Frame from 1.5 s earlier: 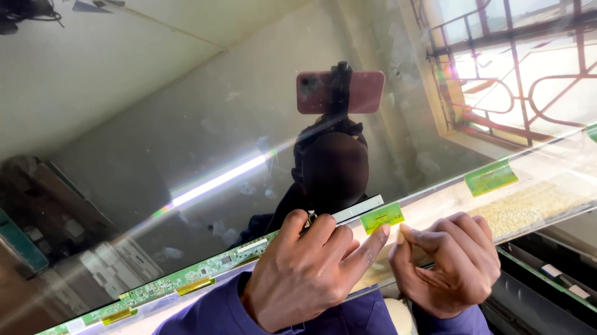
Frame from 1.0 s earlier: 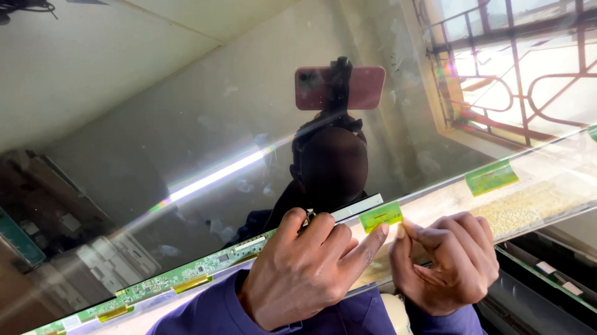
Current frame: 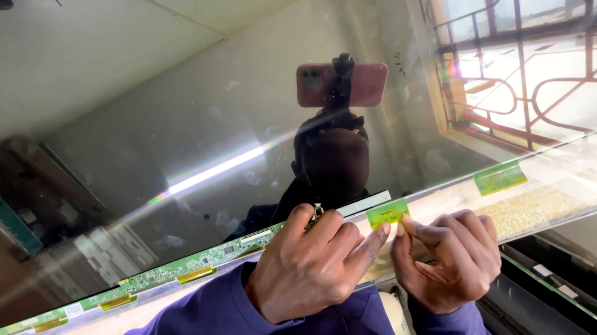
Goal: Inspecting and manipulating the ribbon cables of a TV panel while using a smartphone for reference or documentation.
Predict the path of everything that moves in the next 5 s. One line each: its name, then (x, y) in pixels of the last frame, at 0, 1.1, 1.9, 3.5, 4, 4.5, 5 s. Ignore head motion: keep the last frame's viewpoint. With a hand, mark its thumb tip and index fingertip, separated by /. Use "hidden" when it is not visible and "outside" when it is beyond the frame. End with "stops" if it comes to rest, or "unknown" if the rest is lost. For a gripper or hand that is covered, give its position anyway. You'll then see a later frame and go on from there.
small white cotton wad: (401, 224) (402, 231) (400, 236) (386, 229) hidden hidden hidden
left hand: (375, 234)/(386, 226) (377, 237)/(383, 230) (375, 235)/(372, 233) (371, 235)/(367, 236) (371, 251)/(367, 255) unknown
right hand: (405, 215)/(411, 232) (407, 223)/(410, 238) (403, 226)/(404, 241) (385, 220)/(398, 241) (402, 234)/(409, 244) (322, 159)/(325, 159) (360, 182)/(363, 191)

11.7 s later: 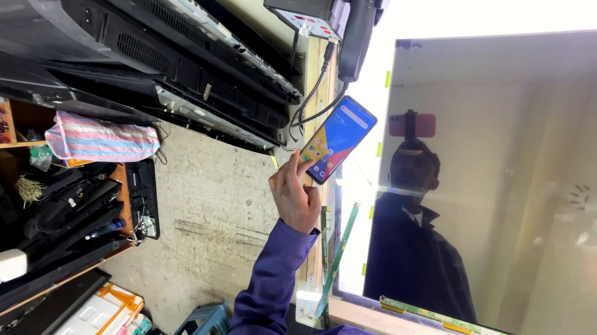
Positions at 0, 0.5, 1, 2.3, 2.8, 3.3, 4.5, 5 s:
black smartphone: (337, 139) (341, 143) (475, 274) outside outside outside outside outside
left hand: (305, 188)/(297, 152) (331, 182)/(303, 145) (433, 324)/(420, 257) outside outside outside outside outside

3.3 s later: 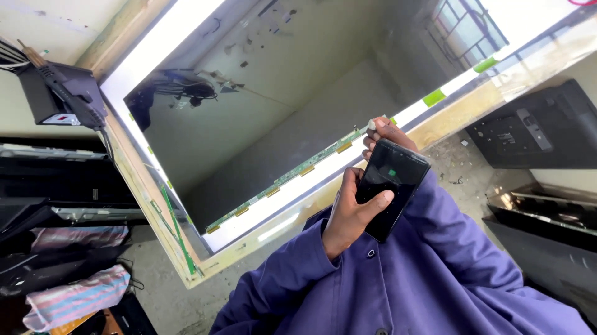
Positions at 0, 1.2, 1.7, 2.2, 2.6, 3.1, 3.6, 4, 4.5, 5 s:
black smartphone: (390, 189) (447, 158) (448, 159) (446, 157) (439, 160) (440, 165) (442, 166) (439, 166) (445, 162) (444, 158)
small white cotton wad: (371, 125) (399, 98) (391, 104) (392, 104) (390, 105) (390, 109) (390, 110) (389, 109) stops
left hand: (390, 194)/(371, 186) (440, 175)/(420, 163) (433, 180)/(421, 169) (430, 196)/(421, 167) (416, 207)/(412, 156) (441, 182)/(419, 167) (437, 180)/(420, 166) (445, 182)/(417, 164) (429, 195)/(422, 170) (427, 195)/(422, 166)
right hand: (377, 123)/(376, 126) (400, 94)/(404, 99) (394, 102)/(395, 102) (393, 103)/(397, 104) (391, 100)/(402, 109) (392, 106)/(401, 111) (393, 107)/(397, 109) (392, 106)/(395, 108) stops

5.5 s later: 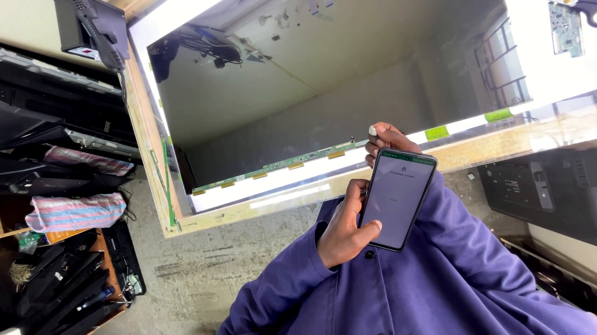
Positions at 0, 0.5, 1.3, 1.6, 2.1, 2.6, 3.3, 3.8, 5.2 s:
left hand: (375, 227)/(377, 196) (373, 223)/(377, 193) (373, 222)/(377, 191) (371, 224)/(377, 192) (372, 224)/(377, 193) (366, 227)/(376, 195) (377, 239)/(371, 178) (361, 241)/(375, 178) (366, 234)/(378, 172)

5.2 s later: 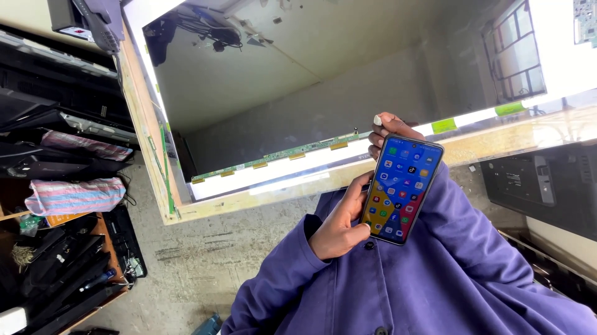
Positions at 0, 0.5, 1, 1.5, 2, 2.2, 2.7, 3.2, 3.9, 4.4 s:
left hand: (368, 230)/(382, 167) (366, 230)/(382, 167) (368, 229)/(381, 169) (369, 230)/(383, 167) (378, 227)/(386, 167) (381, 226)/(387, 166) (370, 225)/(384, 165) (380, 211)/(388, 177) (392, 186)/(391, 185) (386, 182)/(396, 161)
right hand: (381, 109)/(392, 129) (381, 111)/(389, 127) (381, 111)/(390, 128) (382, 111)/(390, 129) (383, 110)/(391, 128) (385, 111)/(391, 127) (384, 112)/(390, 125) (379, 118)/(381, 123) (376, 125)/(376, 130) (378, 126)/(380, 132)

